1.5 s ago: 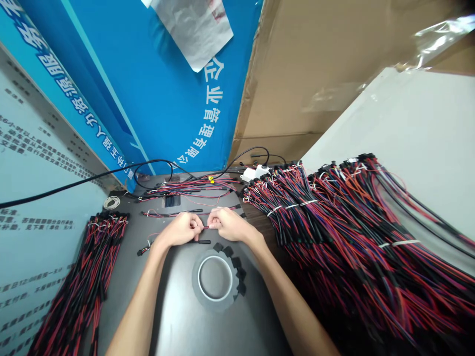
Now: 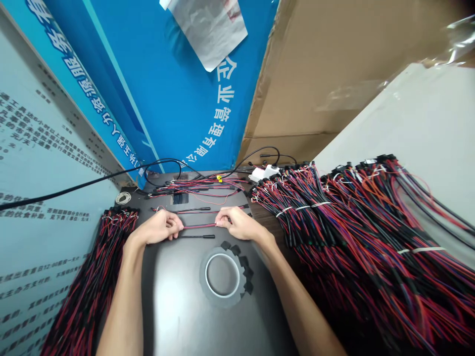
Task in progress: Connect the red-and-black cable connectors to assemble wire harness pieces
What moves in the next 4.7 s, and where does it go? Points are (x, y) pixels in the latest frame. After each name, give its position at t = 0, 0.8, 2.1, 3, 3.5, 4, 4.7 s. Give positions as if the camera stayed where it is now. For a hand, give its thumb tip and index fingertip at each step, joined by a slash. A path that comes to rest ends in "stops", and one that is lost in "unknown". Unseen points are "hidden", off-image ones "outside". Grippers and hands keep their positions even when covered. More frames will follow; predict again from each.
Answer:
red-and-black wire harness with black lead: (197, 226) (192, 225) (215, 222) (213, 222) (214, 221) (215, 220) (214, 215)
left hand: (184, 230)/(181, 232) (172, 226)/(170, 230) (212, 223)/(211, 226) (207, 224)/(210, 226) (207, 224)/(210, 227) (206, 224)/(210, 225) (204, 219)/(207, 220)
right hand: (219, 224)/(219, 227) (220, 223)/(219, 226) (221, 222)/(219, 225) (220, 222)/(219, 224) (221, 221)/(218, 223) (257, 189)/(249, 189) (232, 203)/(227, 205)

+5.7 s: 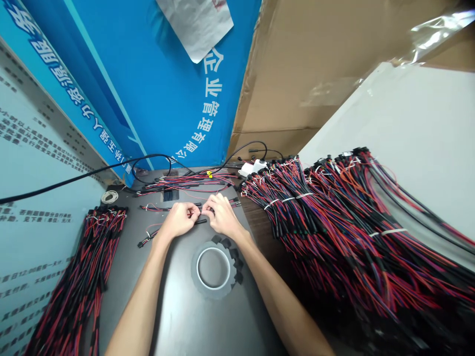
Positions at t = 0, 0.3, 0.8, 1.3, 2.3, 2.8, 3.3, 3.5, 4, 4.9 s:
red-and-black wire harness with black lead: (201, 214) (200, 214) (196, 215) (196, 215) (192, 217) (191, 217) (187, 217) (184, 217) (180, 217) (178, 218)
left hand: (196, 215)/(199, 219) (195, 215)/(197, 219) (187, 218)/(190, 221) (188, 217)/(189, 221) (186, 219)/(188, 222) (184, 219)/(188, 222) (175, 222)/(177, 225) (170, 222)/(172, 225) (166, 220)/(165, 224) (161, 220)/(162, 223)
right hand: (204, 210)/(205, 214) (205, 210)/(205, 215) (205, 211)/(205, 214) (203, 212)/(204, 214) (195, 214)/(195, 217) stops

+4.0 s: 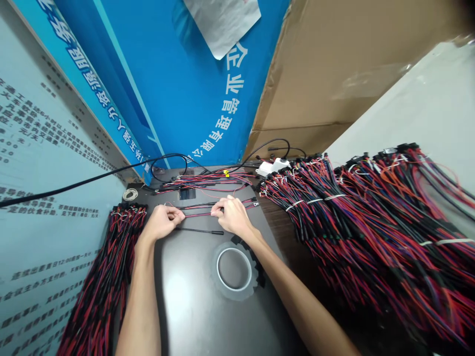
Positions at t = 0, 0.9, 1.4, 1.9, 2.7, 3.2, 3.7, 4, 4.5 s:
right hand: (216, 212)/(212, 215) (214, 212)/(214, 216) (214, 213)/(213, 217) (213, 212)/(213, 217) (215, 211)/(214, 216) (219, 205)/(215, 207) (235, 215)/(234, 212) (238, 207)/(234, 211) (242, 208)/(235, 211)

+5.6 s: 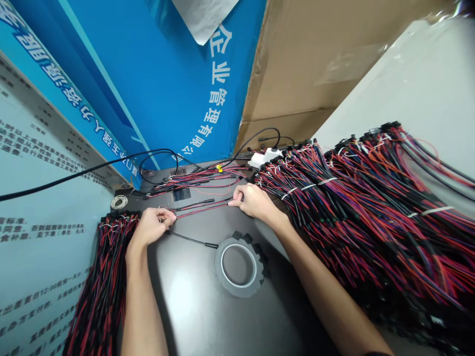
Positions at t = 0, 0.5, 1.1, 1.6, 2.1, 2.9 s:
right hand: (230, 203)/(237, 202) (229, 203)/(236, 200) (233, 204)/(232, 196) (231, 202)/(231, 199) (222, 206)/(227, 206) (214, 206)/(225, 208)

